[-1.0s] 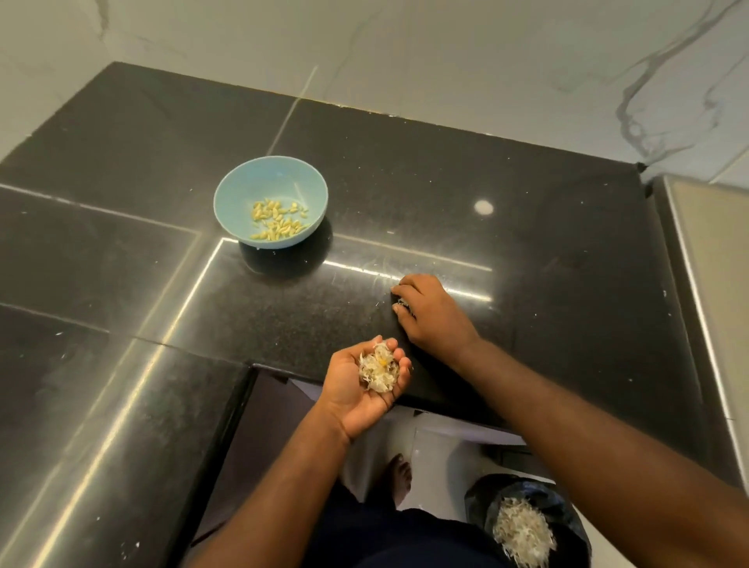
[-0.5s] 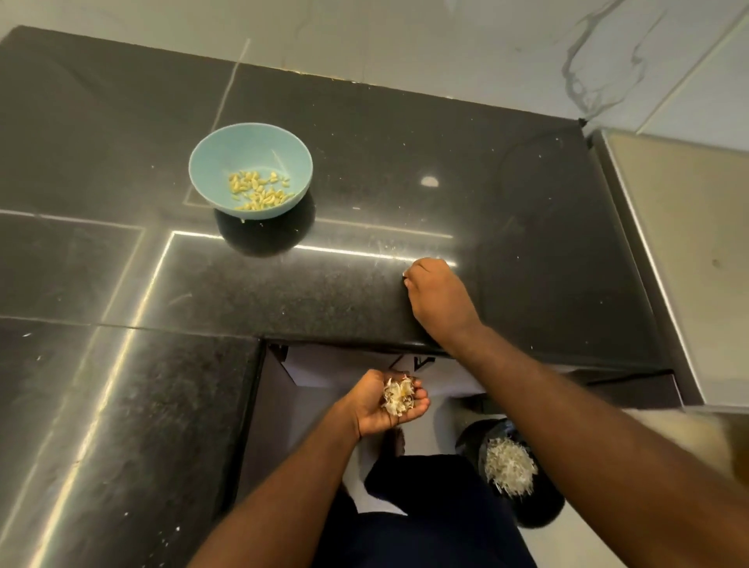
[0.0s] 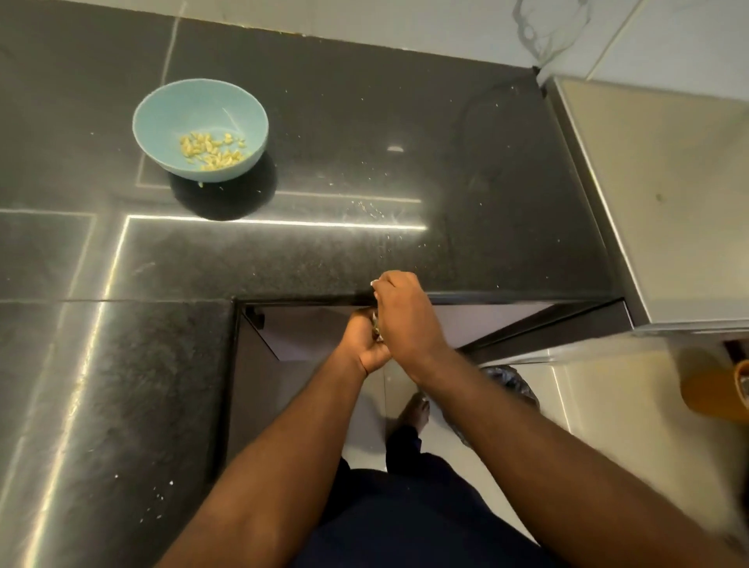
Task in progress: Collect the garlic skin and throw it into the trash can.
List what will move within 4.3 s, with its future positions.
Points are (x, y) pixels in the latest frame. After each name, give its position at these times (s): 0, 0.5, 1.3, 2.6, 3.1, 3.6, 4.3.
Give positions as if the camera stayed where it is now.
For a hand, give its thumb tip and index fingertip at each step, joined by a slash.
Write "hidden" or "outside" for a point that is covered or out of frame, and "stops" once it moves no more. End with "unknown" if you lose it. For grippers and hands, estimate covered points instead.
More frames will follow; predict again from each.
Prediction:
left hand: (386, 307)/(398, 298) (380, 302)/(396, 298) (372, 294)/(395, 292) (367, 299)/(389, 292) (365, 299)/(390, 295) (363, 305)/(380, 297) (366, 304)/(386, 299)
right hand: (384, 300)/(378, 296) (383, 288)/(377, 290) (376, 262)/(373, 260) (387, 268)/(387, 276) (413, 282)/(412, 263) (370, 299)/(372, 300) (390, 283)/(391, 271)

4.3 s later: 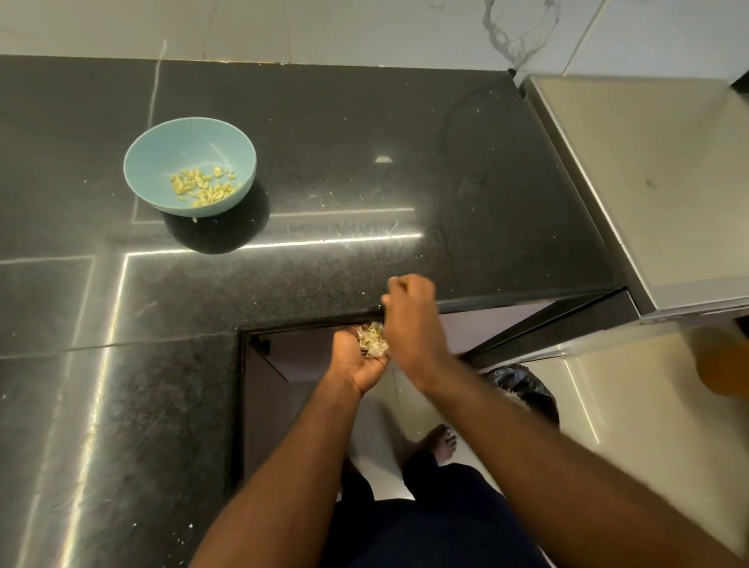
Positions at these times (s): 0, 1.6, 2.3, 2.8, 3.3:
handful of garlic skins: (371, 340) (581, 419) (581, 419) (581, 419) hidden
left hand: (369, 320)/(389, 313) (536, 395)/(535, 405) (566, 392)/(560, 410) (562, 420)/(554, 439) (635, 403)/(645, 430)
right hand: (391, 297)/(391, 285) (553, 442)/(543, 432) (538, 421)/(522, 416) (553, 417)/(543, 423) (644, 415)/(623, 404)

